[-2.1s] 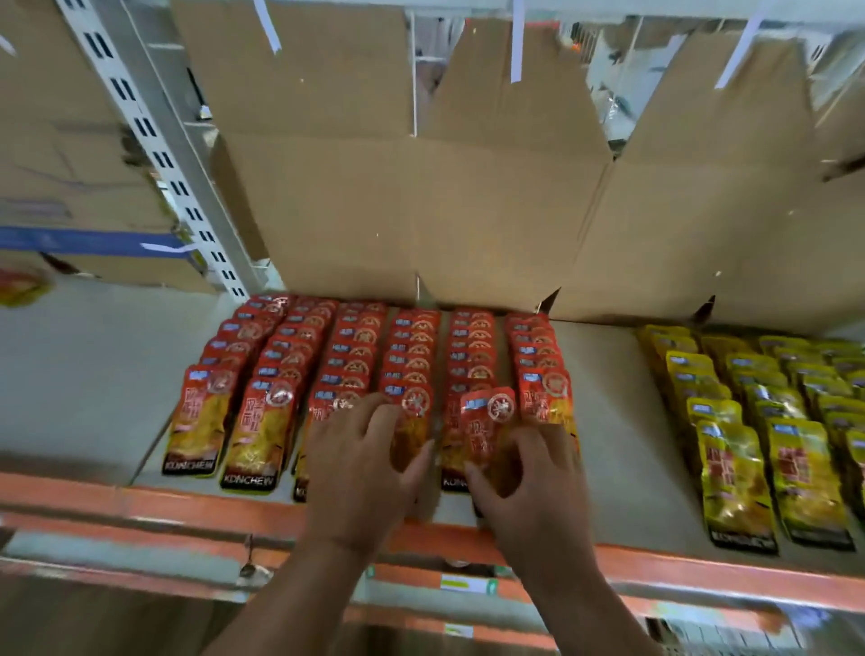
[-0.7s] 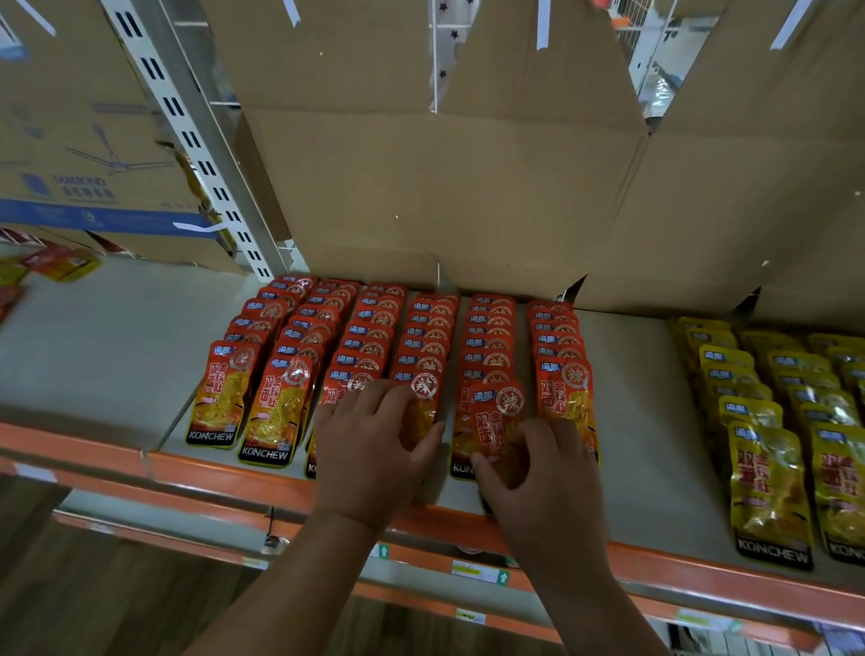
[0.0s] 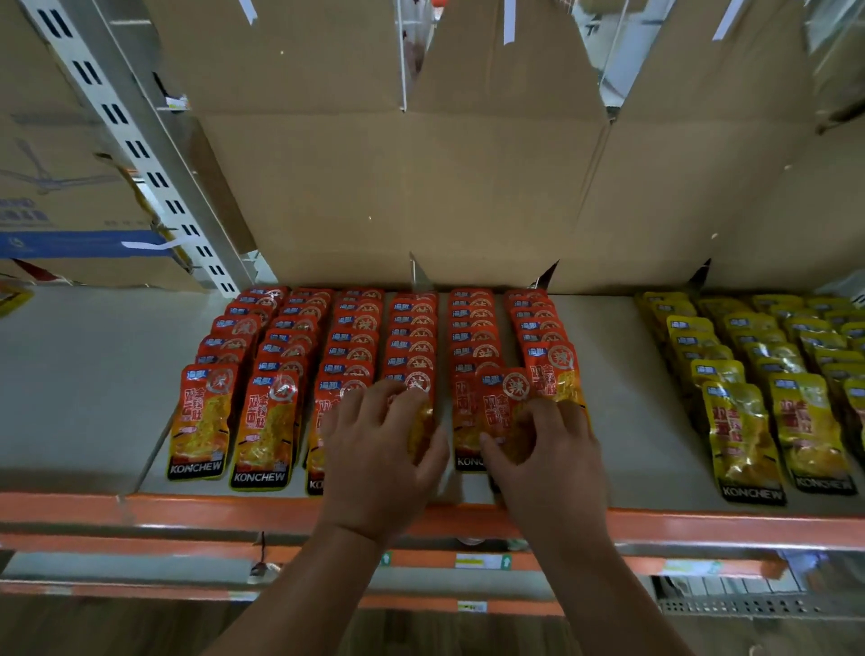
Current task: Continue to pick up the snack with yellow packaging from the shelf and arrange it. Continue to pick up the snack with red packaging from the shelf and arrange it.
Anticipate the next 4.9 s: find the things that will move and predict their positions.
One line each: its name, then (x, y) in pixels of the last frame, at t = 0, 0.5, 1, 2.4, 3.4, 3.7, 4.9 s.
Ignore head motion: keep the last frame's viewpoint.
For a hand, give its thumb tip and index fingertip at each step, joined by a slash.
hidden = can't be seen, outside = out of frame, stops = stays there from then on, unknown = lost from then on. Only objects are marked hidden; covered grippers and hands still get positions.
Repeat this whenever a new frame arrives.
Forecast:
red snack packet: (412, 413) (414, 415) (415, 414) (407, 415) (434, 422) stops
red snack packet: (506, 415) (490, 418) (489, 417) (475, 420) (509, 424) stops
left hand: (438, 427)/(420, 399) (425, 426)/(423, 409) (431, 429)/(429, 415) (426, 427)/(416, 406) (159, 461)/(158, 419) outside outside
right hand: (480, 438)/(521, 410) (453, 437)/(498, 411) (445, 430)/(499, 395) (457, 439)/(486, 408) (224, 450)/(242, 430) outside outside

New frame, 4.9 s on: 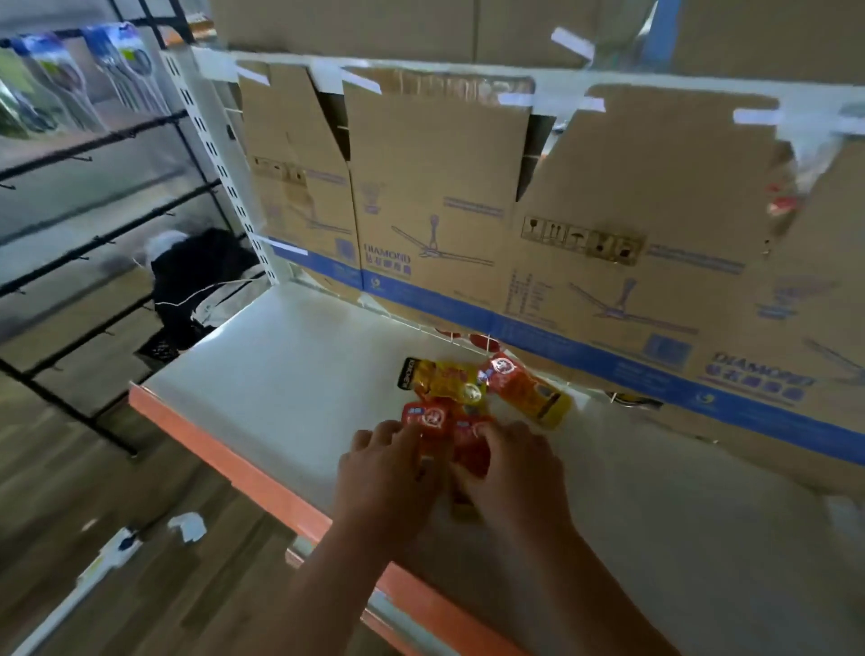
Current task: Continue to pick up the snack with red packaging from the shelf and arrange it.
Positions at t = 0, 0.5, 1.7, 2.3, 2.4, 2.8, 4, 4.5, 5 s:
red snack packet: (426, 433) (418, 426) (401, 439) (521, 498) (579, 553) outside hidden outside outside
red snack packet: (470, 448) (464, 440) (461, 472) (623, 565) outside hidden hidden outside outside
left hand: (438, 451)/(426, 418) (410, 438)/(417, 430) (374, 462)/(392, 428) (501, 544)/(507, 495) (553, 608)/(560, 552) unknown
right hand: (448, 457)/(474, 425) (440, 456)/(474, 413) (429, 481)/(473, 470) (579, 602)/(599, 618) outside unknown

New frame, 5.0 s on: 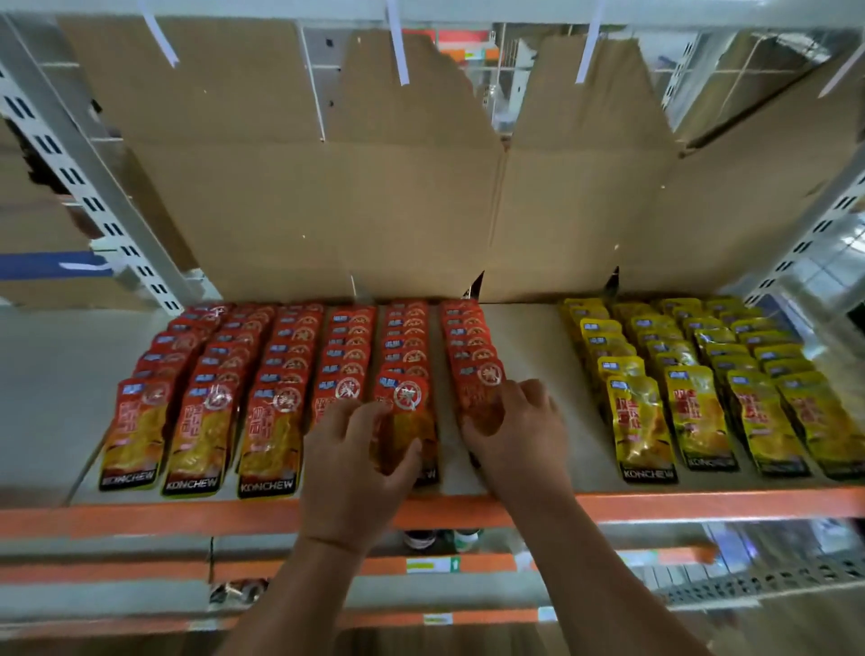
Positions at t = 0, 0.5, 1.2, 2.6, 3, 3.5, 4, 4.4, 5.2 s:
red snack packet: (403, 422) (404, 423) (404, 424) (493, 409) (488, 418) (487, 415) (487, 416) stops
left hand: (415, 442)/(385, 413) (417, 443)/(386, 415) (419, 444)/(384, 417) (521, 427)/(481, 410) (511, 427)/(470, 426) (513, 422)/(468, 421) (514, 422)/(463, 417) (515, 421)/(463, 412) (468, 438)/(443, 417)
right hand: (464, 420)/(493, 403) (461, 412)/(492, 385) (458, 412)/(489, 390) (529, 400)/(526, 393) (522, 405)/(523, 401) (519, 407)/(519, 400) (519, 407)/(520, 398) (520, 406)/(521, 398) (519, 402)/(523, 387)

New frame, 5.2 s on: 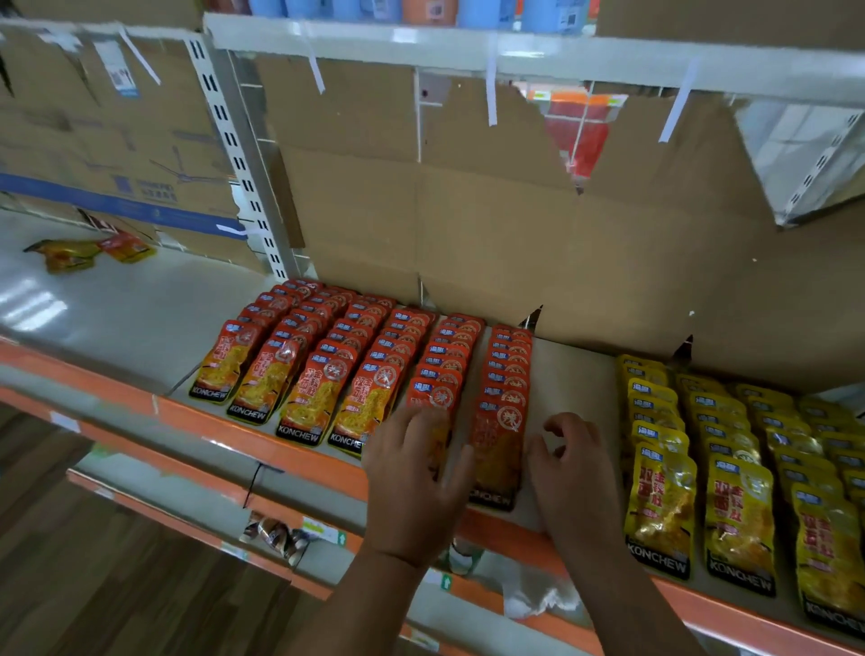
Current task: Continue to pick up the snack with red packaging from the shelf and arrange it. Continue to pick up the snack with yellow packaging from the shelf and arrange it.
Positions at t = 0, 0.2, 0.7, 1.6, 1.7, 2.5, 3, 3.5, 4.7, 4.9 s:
yellow snack packet: (65, 250) (65, 250) (65, 250) (65, 250) (65, 250) (77, 247) (66, 250) (63, 251) (1, 268) (16, 302)
red snack packet: (127, 246) (127, 246) (127, 246) (127, 246) (127, 246) (120, 253) (99, 259) (109, 266) (27, 307) (33, 363)
left hand: (466, 446)/(450, 421) (341, 412)/(329, 386) outside outside outside (55, 261)/(76, 252) (53, 258)/(69, 246) (50, 260)/(62, 249) outside (5, 330)/(9, 301)
right hand: (533, 434)/(543, 423) (456, 394)/(462, 387) (62, 350)/(63, 340) (68, 246)/(77, 241) (79, 249)/(93, 241) (97, 256)/(121, 256) (94, 260)/(87, 263) (85, 267)/(116, 266) (2, 313)/(5, 308) (13, 370)/(3, 371)

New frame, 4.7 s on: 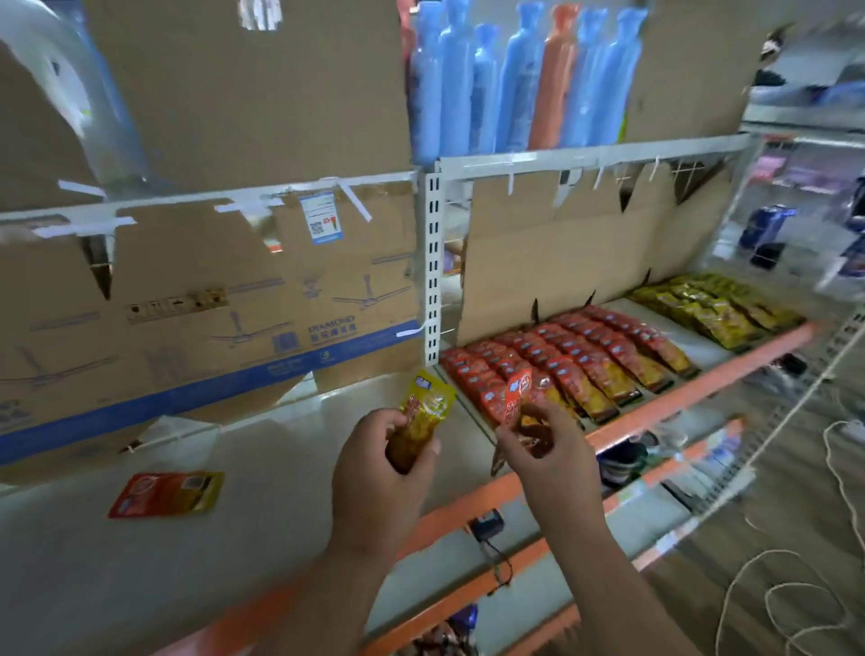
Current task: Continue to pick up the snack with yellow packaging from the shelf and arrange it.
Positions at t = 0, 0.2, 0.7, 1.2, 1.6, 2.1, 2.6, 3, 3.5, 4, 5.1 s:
yellow snack packet: (419, 421) (505, 414) (575, 366) (560, 364) (571, 381) (562, 385) (558, 380) (464, 400) (445, 405) stops
red snack packet: (518, 410) (627, 402) (665, 368) (648, 344) (622, 357) (615, 370) (607, 361) (567, 381) (519, 409) (515, 409) (515, 416)
left hand: (435, 442)/(410, 428) (523, 437)/(498, 418) (588, 384)/(567, 370) (576, 377)/(558, 369) (591, 392)/(564, 383) (584, 395)/(559, 387) (580, 389)/(554, 382) (485, 409)/(464, 400) (463, 411)/(438, 410) stops
right hand: (498, 433)/(514, 419) (610, 423)/(632, 412) (651, 385)/(668, 371) (636, 360)/(649, 347) (614, 372)/(628, 362) (610, 381)/(622, 369) (599, 376)/(609, 365) (560, 394)/(571, 387) (513, 422)/(527, 407) (507, 425)/(524, 406) (521, 450)/(515, 429)

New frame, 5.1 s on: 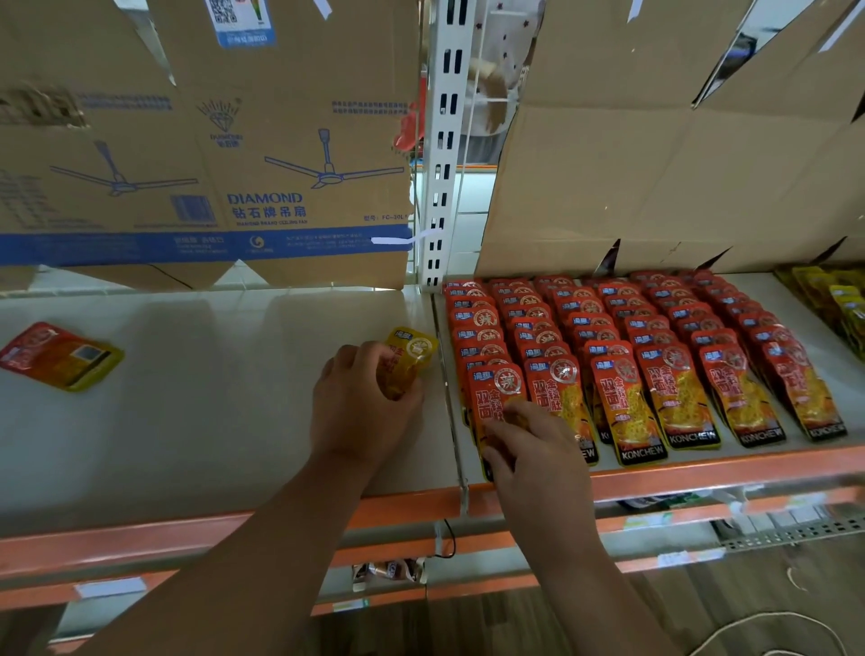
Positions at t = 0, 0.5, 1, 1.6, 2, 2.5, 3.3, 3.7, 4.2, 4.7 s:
yellow snack packet: (403, 361) (403, 362) (404, 361) (402, 362) (406, 360) (651, 398) outside outside outside outside
left hand: (420, 380)/(390, 361) (419, 379)/(390, 360) (417, 381)/(389, 361) (417, 381)/(390, 360) (423, 382)/(396, 357) (655, 437)/(638, 391) outside outside outside outside
right hand: (490, 454)/(493, 423) (487, 448)/(491, 419) (485, 454)/(491, 421) (485, 456)/(489, 425) (528, 435)/(531, 416) (732, 438)/(733, 408) outside outside outside outside

